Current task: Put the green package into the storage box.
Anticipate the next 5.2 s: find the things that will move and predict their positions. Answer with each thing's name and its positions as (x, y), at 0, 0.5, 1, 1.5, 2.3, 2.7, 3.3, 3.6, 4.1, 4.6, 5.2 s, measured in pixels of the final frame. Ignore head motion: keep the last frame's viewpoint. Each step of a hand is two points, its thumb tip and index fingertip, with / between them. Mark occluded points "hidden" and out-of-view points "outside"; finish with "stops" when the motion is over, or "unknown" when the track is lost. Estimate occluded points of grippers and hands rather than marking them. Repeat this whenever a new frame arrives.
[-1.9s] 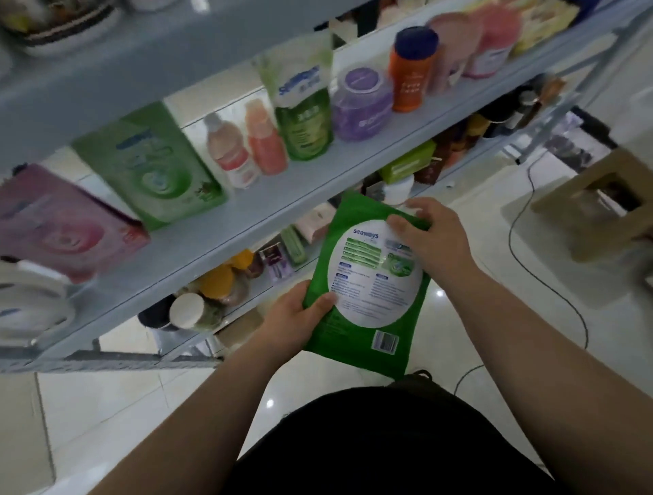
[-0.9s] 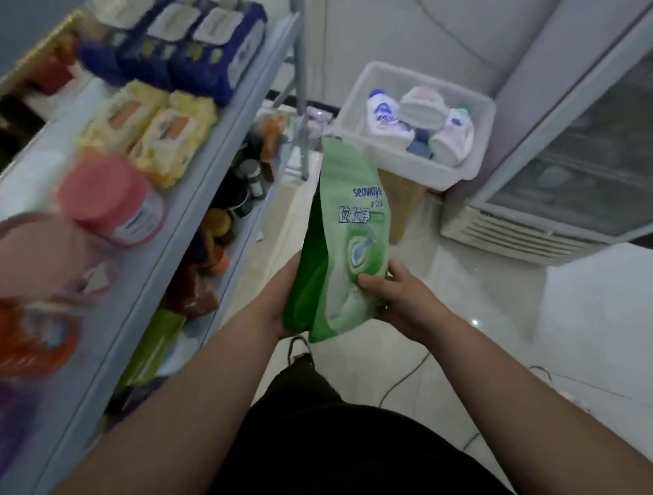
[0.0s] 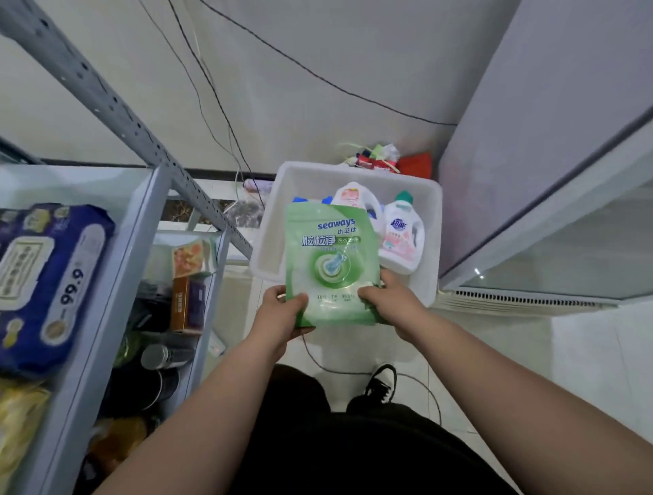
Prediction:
green Seaways laundry pod pouch: (333, 265) (309, 196) (296, 190) (298, 192) (302, 200) (302, 200) hidden hidden hidden hidden hidden
left hand: (304, 297)/(292, 290) (283, 222)/(284, 214) (277, 221)/(272, 196) (290, 225)/(292, 204) (260, 342)/(240, 329) outside outside unknown
right hand: (359, 291)/(361, 277) (329, 212)/(324, 209) (310, 209)/(320, 190) (307, 226)/(311, 204) (301, 321)/(273, 302) outside outside outside unknown

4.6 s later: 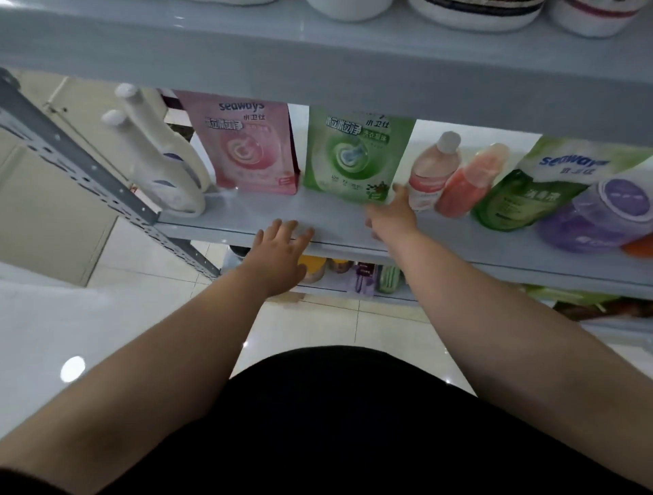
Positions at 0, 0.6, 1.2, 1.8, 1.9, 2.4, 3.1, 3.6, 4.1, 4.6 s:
green Seaways laundry pod pouch: (355, 152) (362, 178) (349, 258) (433, 308) (463, 304) (504, 337) (536, 337) (471, 334) (442, 329) (409, 306)
left hand: (304, 264)/(309, 225) (280, 265)/(293, 229) (310, 260)/(313, 263) (413, 337)/(436, 350) (387, 315)/(418, 329) (461, 391)/(427, 344) (520, 398)/(519, 400) (402, 347)/(410, 354) (380, 360)/(386, 351) (374, 354)/(361, 336)
right hand: (365, 201)/(382, 188) (357, 229)/(358, 224) (374, 300)/(373, 292) (458, 331)/(445, 305) (480, 335)/(471, 306) (503, 396)/(488, 349) (543, 406)/(498, 348) (529, 402)/(507, 344) (485, 375)/(478, 347) (442, 328)/(434, 312)

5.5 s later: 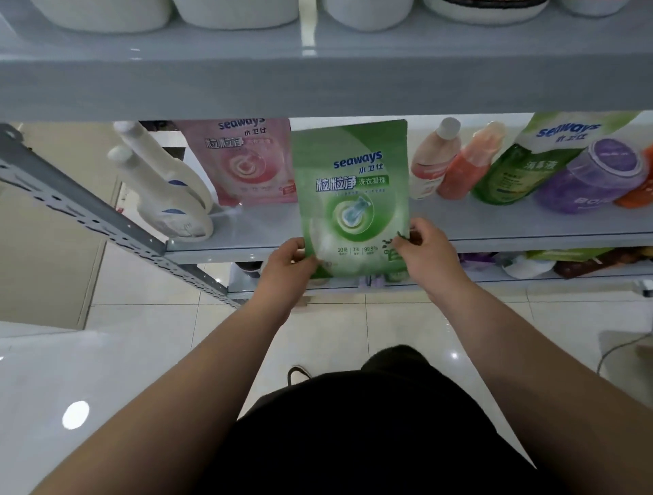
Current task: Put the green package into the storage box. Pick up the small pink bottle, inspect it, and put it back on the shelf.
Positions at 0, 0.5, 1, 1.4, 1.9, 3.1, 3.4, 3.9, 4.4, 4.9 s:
green Seaways laundry pod pouch: (353, 200) (358, 176) (348, 158) stops
pink and white bottle with white cap: (434, 159) (434, 159) (434, 159) (434, 159) (424, 166) (494, 292) (566, 331) (558, 326) (515, 317) (446, 335)
left hand: (315, 258)/(320, 244) (325, 216)/(327, 195) (356, 251)/(349, 216) (373, 243)/(364, 200) (373, 248)/(362, 209) (488, 272)/(529, 312) (608, 314)/(630, 347) (549, 342)/(580, 349) (507, 325)/(498, 327) (456, 351)/(494, 382)
right hand: (394, 236)/(395, 230) (393, 210)/(392, 206) (382, 191)/(381, 181) (414, 192)/(424, 168) (436, 139)/(427, 119) (516, 241)/(479, 252) (566, 277)/(522, 292) (600, 289)/(554, 274) (527, 300)/(525, 259) (492, 340)/(481, 270)

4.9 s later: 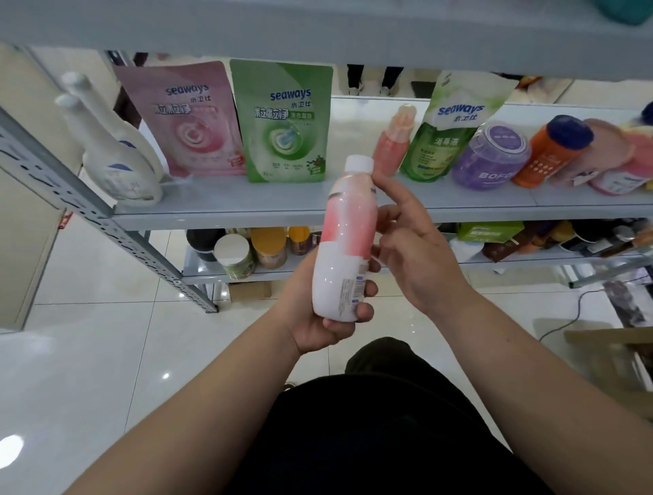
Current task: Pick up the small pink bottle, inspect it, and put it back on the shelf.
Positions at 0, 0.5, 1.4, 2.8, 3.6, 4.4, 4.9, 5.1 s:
pink and white bottle with white cap: (346, 241) (381, 213) (368, 168) (352, 139) stops
small coral-pink bottle with clear cap: (393, 143) (393, 143) (393, 143) (393, 143) (400, 139) (402, 197) (378, 227) (392, 226)
left hand: (349, 247)/(379, 271) (353, 238)/(365, 228) (339, 209)/(339, 178) (344, 223)/(347, 197) (409, 123)/(403, 113) (384, 167)/(393, 161) (378, 200)/(383, 213) (392, 203)/(415, 218)
right hand: (381, 244)/(365, 180) (382, 202)/(369, 210) (349, 168)/(374, 146) (378, 211)/(377, 193) (436, 202)/(427, 191) (412, 208)/(398, 194) (407, 204)/(398, 183) (425, 192)/(408, 184)

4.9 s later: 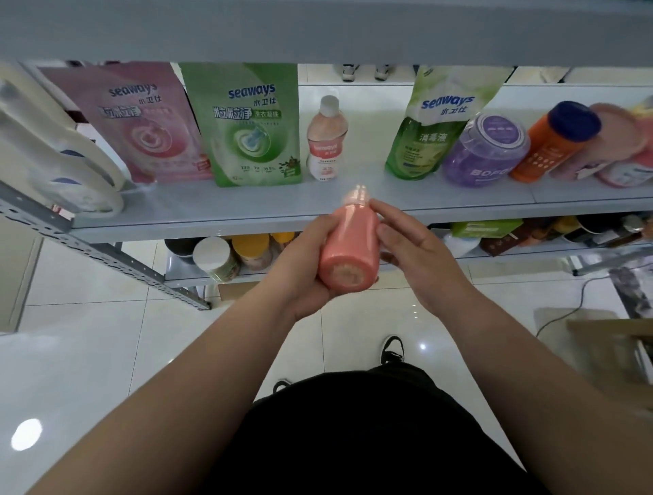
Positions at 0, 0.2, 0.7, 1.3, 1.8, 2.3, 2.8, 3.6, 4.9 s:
small coral-pink bottle with clear cap: (351, 243) (368, 241) (428, 218) (422, 213) (407, 219) (395, 232) (400, 209) (390, 185) (373, 138)
left hand: (344, 219)/(354, 229) (361, 221)/(388, 236) (415, 206)/(439, 232) (423, 209)/(443, 224) (403, 230)/(441, 253) (391, 230)/(420, 252) (383, 223)/(386, 225) (353, 213)/(352, 197) (334, 220)/(338, 189)
right hand: (378, 222)/(368, 199) (399, 207)/(380, 198) (431, 173)/(407, 196) (432, 166)/(413, 182) (424, 163)/(423, 139) (419, 172)/(411, 154) (416, 180)/(407, 181) (382, 191)/(395, 161) (370, 201)/(374, 173)

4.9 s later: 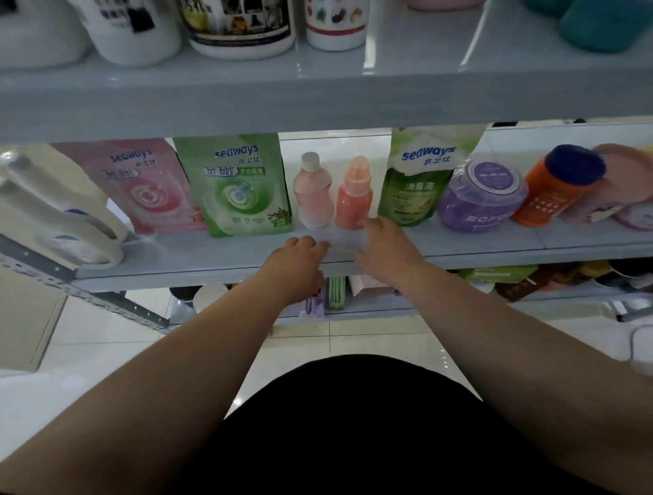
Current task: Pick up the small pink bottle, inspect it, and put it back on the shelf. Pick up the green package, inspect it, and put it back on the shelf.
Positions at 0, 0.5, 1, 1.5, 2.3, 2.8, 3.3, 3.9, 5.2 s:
green and white disinfectant refill pouch: (424, 173) (424, 173) (441, 172) (444, 181) (437, 273) (395, 319) (438, 287) (476, 278) (397, 299)
left hand: (319, 270)/(324, 238) (390, 244)/(386, 205) (419, 170)/(397, 162) (424, 206)/(412, 196) (404, 267)/(401, 262) (401, 313)/(409, 301) (402, 287)/(413, 287) (498, 281)/(508, 310) (396, 381)/(382, 335)
right hand: (356, 251)/(361, 222) (408, 287)/(408, 253) (457, 265)/(443, 240) (464, 271)/(448, 248) (442, 302)/(435, 277) (411, 318)/(397, 293) (443, 276)/(437, 261) (467, 239)/(459, 244) (424, 268)/(416, 259)

